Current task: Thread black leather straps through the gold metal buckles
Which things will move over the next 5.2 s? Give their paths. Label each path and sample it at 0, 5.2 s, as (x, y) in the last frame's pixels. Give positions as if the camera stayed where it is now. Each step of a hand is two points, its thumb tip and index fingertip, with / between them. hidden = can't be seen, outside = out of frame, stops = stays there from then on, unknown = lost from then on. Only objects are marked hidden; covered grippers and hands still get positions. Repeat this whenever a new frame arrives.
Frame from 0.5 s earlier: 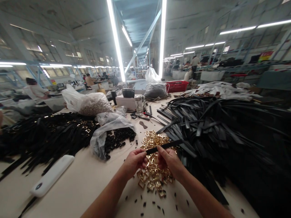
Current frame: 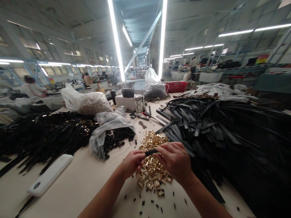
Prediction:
left hand: (146, 155)/(147, 156) (153, 157)/(151, 155)
right hand: (154, 153)/(155, 149) (150, 157)/(153, 158)

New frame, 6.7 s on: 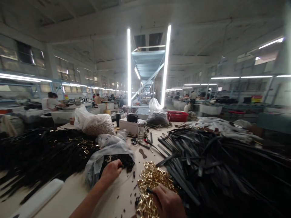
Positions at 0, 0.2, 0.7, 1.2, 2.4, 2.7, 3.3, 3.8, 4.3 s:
black leather strap: (153, 193) (154, 194) (149, 191) (150, 195) (150, 202) (149, 200) (158, 185) (158, 186) (156, 189)
left hand: (120, 170)/(122, 168) (132, 176)/(127, 177) (144, 188)/(142, 192) (147, 193)/(145, 193) (146, 193)/(143, 195) (145, 191)/(143, 193) (126, 169)/(125, 170) (148, 201)/(148, 195) (139, 182)/(137, 180)
right hand: (154, 194)/(155, 199) (154, 194)/(154, 198) (152, 194)/(151, 196) (151, 198)/(151, 201) (148, 204)/(149, 202) (149, 202)/(147, 198) (161, 187)/(163, 194) (161, 188)/(163, 193) (157, 191)/(157, 195)

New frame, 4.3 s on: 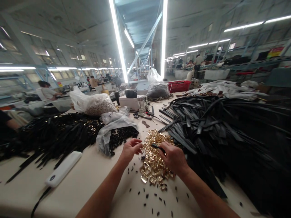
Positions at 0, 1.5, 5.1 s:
gold metal buckle: (142, 144) (147, 149) hidden
right hand: (159, 148)/(160, 151) (154, 153)/(154, 155) unknown

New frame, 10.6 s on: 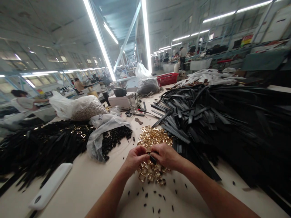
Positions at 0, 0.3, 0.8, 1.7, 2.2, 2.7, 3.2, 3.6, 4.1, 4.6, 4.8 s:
black leather strap: (151, 157) (152, 151) (145, 145) (149, 132) (146, 135) (145, 137) (142, 138) (142, 140) (143, 142) (142, 140) (141, 139)
gold metal buckle: (149, 153) (147, 151) (145, 148) (150, 133) (146, 136) (146, 138) (143, 142) (144, 144) (145, 145) (143, 143) (143, 142)
small black keeper loop: hidden hidden hidden hidden (140, 155) (141, 148) (141, 148) (143, 148) hidden hidden hidden
left hand: (150, 156)/(148, 153) (148, 153)/(146, 153) (145, 148)/(144, 148) (124, 141)/(124, 141) (140, 158)/(142, 157) (142, 151)/(143, 149) (142, 146)/(141, 145) (142, 147)/(143, 146) (146, 152)/(145, 149) (148, 153)/(147, 150) (143, 146)/(143, 147)
right hand: (152, 154)/(153, 158) (151, 152)/(150, 151) (145, 152)/(143, 148) (150, 142)/(151, 146) (148, 146)/(150, 150) (148, 147)/(150, 151) (146, 150)/(147, 155) (148, 152)/(149, 156) (148, 152)/(150, 156) (146, 153)/(145, 154) (147, 149)/(148, 153)

